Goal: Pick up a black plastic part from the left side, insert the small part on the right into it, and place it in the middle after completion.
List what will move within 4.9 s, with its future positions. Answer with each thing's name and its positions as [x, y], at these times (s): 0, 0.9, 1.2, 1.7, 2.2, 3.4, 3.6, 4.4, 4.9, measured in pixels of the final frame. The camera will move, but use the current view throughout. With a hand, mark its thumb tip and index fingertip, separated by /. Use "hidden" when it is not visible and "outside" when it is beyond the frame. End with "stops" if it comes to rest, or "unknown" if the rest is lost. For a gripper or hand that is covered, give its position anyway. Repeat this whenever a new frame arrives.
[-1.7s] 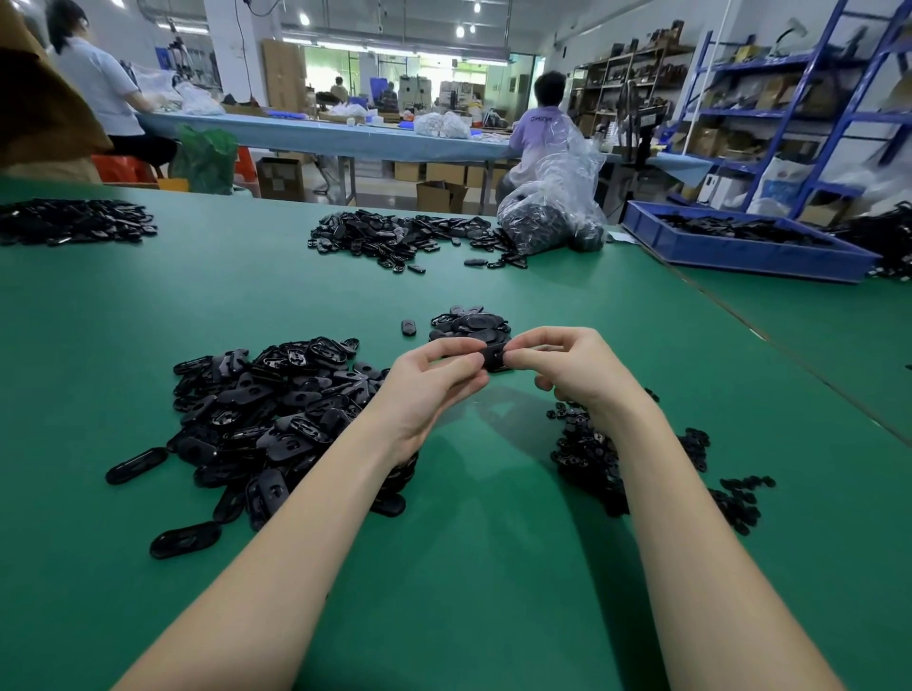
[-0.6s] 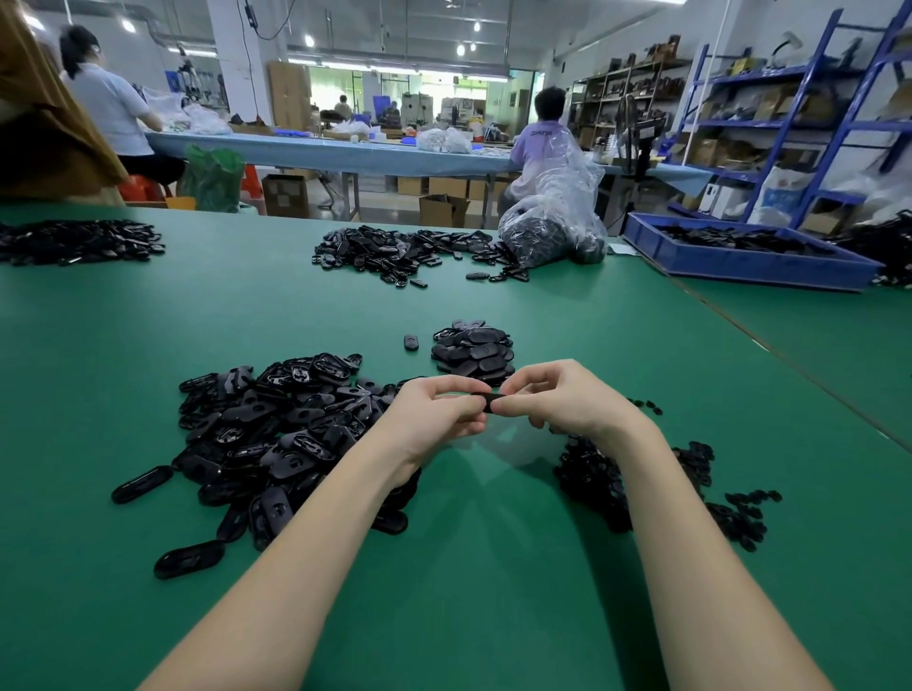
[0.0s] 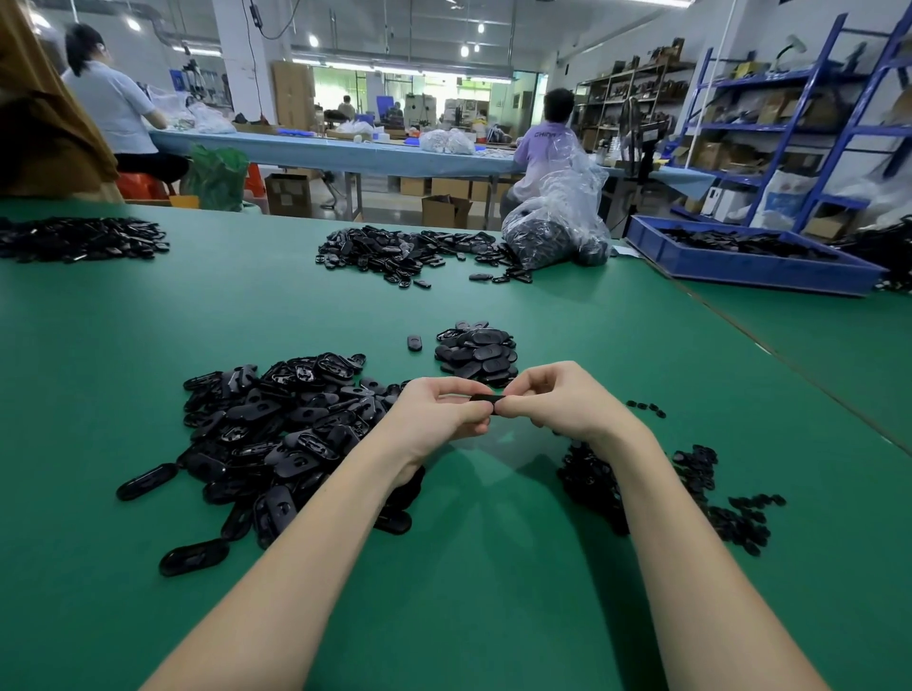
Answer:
black oval plastic part: [487, 400] [483, 397] [488, 393] [483, 320] hidden hidden hidden hidden hidden
black oval plastic part: hidden hidden hidden hidden hidden hidden hidden [478, 373] [499, 398]
left hand: [488, 412]/[491, 399] [484, 404]/[485, 397] [482, 406]/[486, 389] [475, 320]/[474, 316] [477, 317]/[472, 317] [404, 393]/[427, 389] [413, 387]/[431, 377] [488, 371]/[506, 355] [484, 410]/[496, 386]
right hand: [495, 408]/[505, 409] [485, 404]/[506, 405] [498, 393]/[504, 393] [492, 400]/[502, 399] [488, 410]/[497, 411] [486, 416]/[490, 417] [489, 418]/[490, 419] [532, 393]/[517, 396] [560, 424]/[562, 423]

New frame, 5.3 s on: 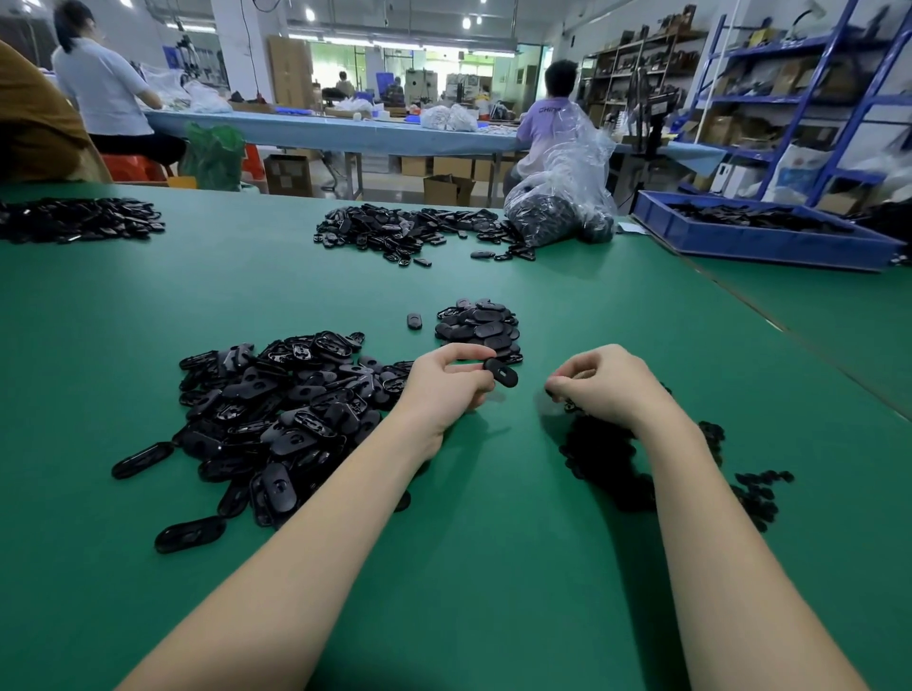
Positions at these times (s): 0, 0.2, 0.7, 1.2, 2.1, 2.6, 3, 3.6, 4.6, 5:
black oval plastic part: [500, 372] [500, 366] [501, 363] [500, 358] [497, 363] [492, 370] [491, 359] [474, 337] [481, 305] [481, 305]
small black plastic insert: [550, 390] [527, 375] [510, 362] [506, 359] hidden hidden hidden hidden hidden hidden
left hand: [489, 386]/[496, 361] [495, 386]/[492, 361] [500, 382]/[497, 357] [502, 376]/[499, 351] [497, 375]/[501, 359] [496, 383]/[498, 368] [493, 369]/[497, 353] [474, 341]/[466, 332] [446, 318]/[456, 327] [407, 345]/[421, 345]
right hand: [551, 383]/[550, 392] [530, 368]/[528, 373] [512, 360]/[516, 364] [509, 357]/[512, 359] [499, 367]/[507, 365] [504, 377]/[511, 377] [504, 364]/[512, 365] [504, 371]/[503, 376] [491, 389]/[493, 395] [488, 394]/[490, 402]

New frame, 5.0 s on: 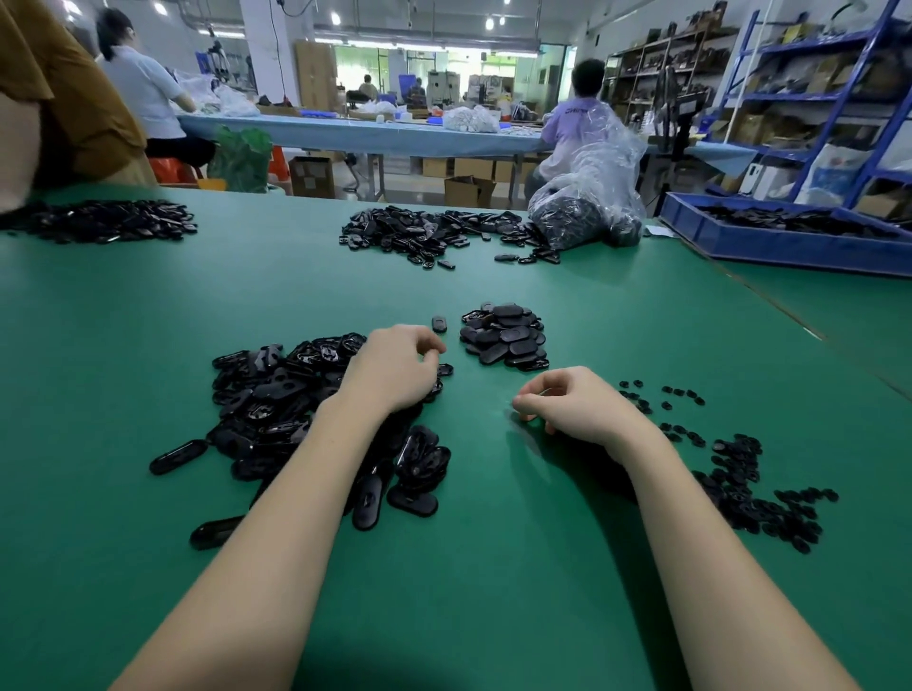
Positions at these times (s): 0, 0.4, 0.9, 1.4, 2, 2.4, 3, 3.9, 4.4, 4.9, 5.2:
black oval plastic part: [440, 370] [471, 378] [519, 380] [529, 360] [531, 359] [531, 360] [532, 355] [534, 361] [536, 365] [530, 368] [526, 368]
small black plastic insert: hidden hidden hidden hidden hidden [595, 411] [554, 366] [540, 364] hidden hidden hidden
left hand: [435, 350]/[447, 349] [468, 378]/[488, 366] [504, 357]/[525, 352] [521, 365]/[522, 351] [521, 367]/[523, 348] [522, 368]/[524, 352] [521, 363]/[525, 346] [533, 368]/[542, 349] [529, 372]/[540, 354] [525, 382]/[528, 365] [522, 384]/[525, 365]
right hand: [515, 401]/[517, 408] [516, 402]/[518, 409] [531, 378]/[531, 374] [577, 351]/[569, 359] [598, 406]/[594, 402] [602, 403]/[596, 398] [559, 362]/[555, 364] [542, 366]/[546, 362] [537, 363]/[544, 363] [538, 377]/[542, 374] [533, 377]/[542, 376]

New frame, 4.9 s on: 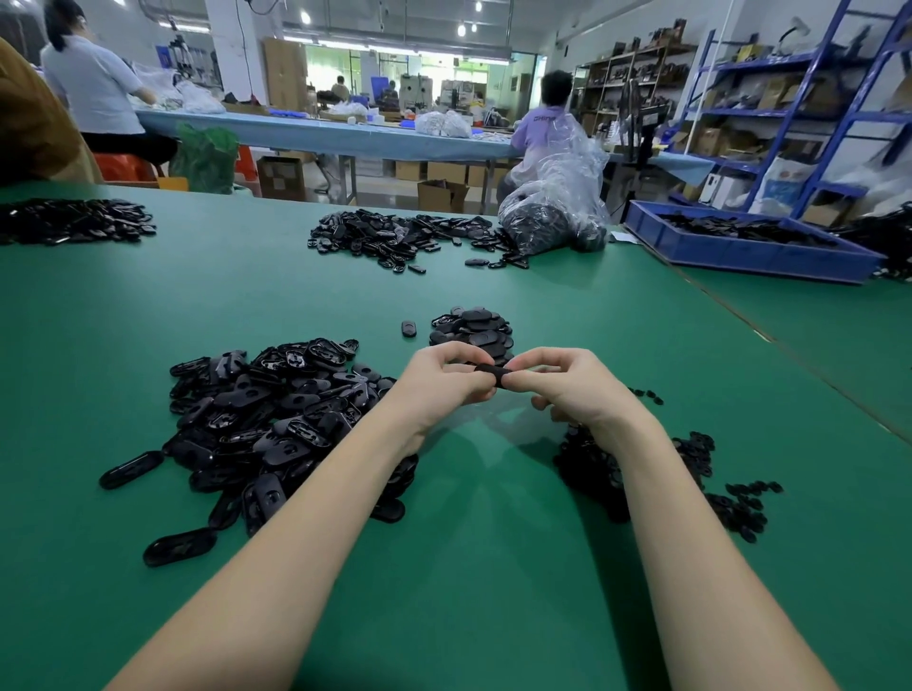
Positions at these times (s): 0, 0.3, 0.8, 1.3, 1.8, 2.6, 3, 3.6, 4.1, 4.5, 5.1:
black oval plastic part: [493, 372] [489, 371] [485, 374] [485, 373] [488, 351] hidden hidden hidden hidden hidden hidden
black oval plastic part: hidden hidden hidden hidden hidden hidden hidden [371, 377] [473, 355] [497, 395] [490, 387]
small black plastic insert: hidden hidden hidden hidden hidden hidden hidden hidden hidden [555, 409] [521, 382]
left hand: [489, 386]/[492, 368] [486, 387]/[488, 368] [488, 387]/[488, 370] [477, 382]/[484, 370] [485, 357]/[481, 345] [375, 346]/[392, 347] [359, 371]/[371, 352] [350, 364]/[369, 360] [458, 360]/[470, 352] [481, 401]/[498, 381] [488, 401]/[494, 372]
right hand: [501, 380]/[505, 377] [497, 380]/[505, 379] [495, 382]/[508, 383] [498, 371]/[508, 367] [516, 369]/[519, 374] [457, 395]/[456, 400] [447, 404]/[449, 408] [446, 404]/[448, 408] [502, 373]/[497, 382] [559, 404]/[556, 406] [522, 382]/[522, 384]

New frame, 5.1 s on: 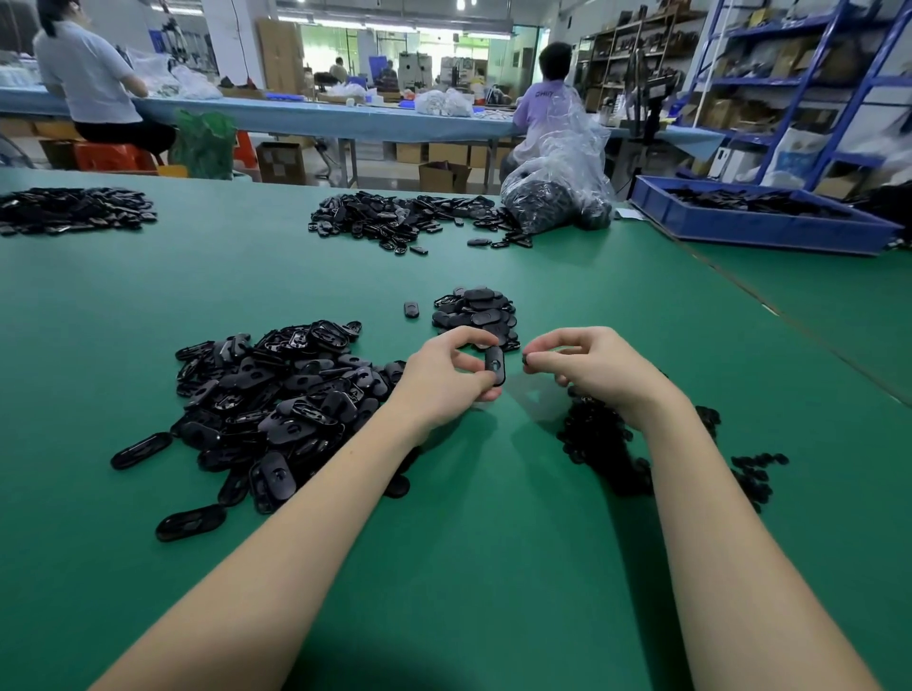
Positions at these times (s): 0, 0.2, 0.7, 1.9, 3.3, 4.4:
small black plastic insert: [526, 359] [518, 361] [517, 358] [505, 351] hidden hidden
right hand: [527, 359]/[527, 361] [520, 366]/[521, 362] [519, 366]/[520, 363] [507, 346]/[516, 337] [497, 363]/[503, 364] [493, 373]/[497, 364]

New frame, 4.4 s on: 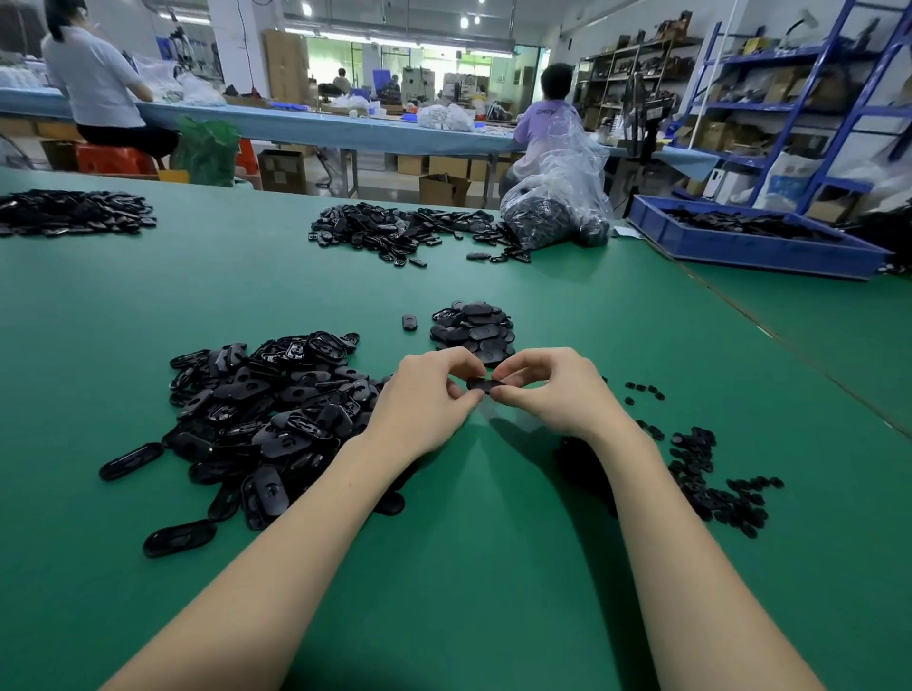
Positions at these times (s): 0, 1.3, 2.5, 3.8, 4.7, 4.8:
black oval plastic part: hidden hidden [466, 373] [487, 385] stops
small black plastic insert: hidden hidden hidden [566, 396] [512, 380] [507, 378]
left hand: [482, 392]/[488, 376] [413, 357]/[444, 364] [462, 365]/[484, 367] [465, 387]/[482, 373] [472, 383]/[479, 371] [472, 381]/[479, 369]
right hand: [490, 389]/[495, 380] [494, 382]/[491, 388] [565, 379]/[539, 384] [577, 393]/[568, 391] [512, 378]/[516, 376] [508, 380]/[512, 378]

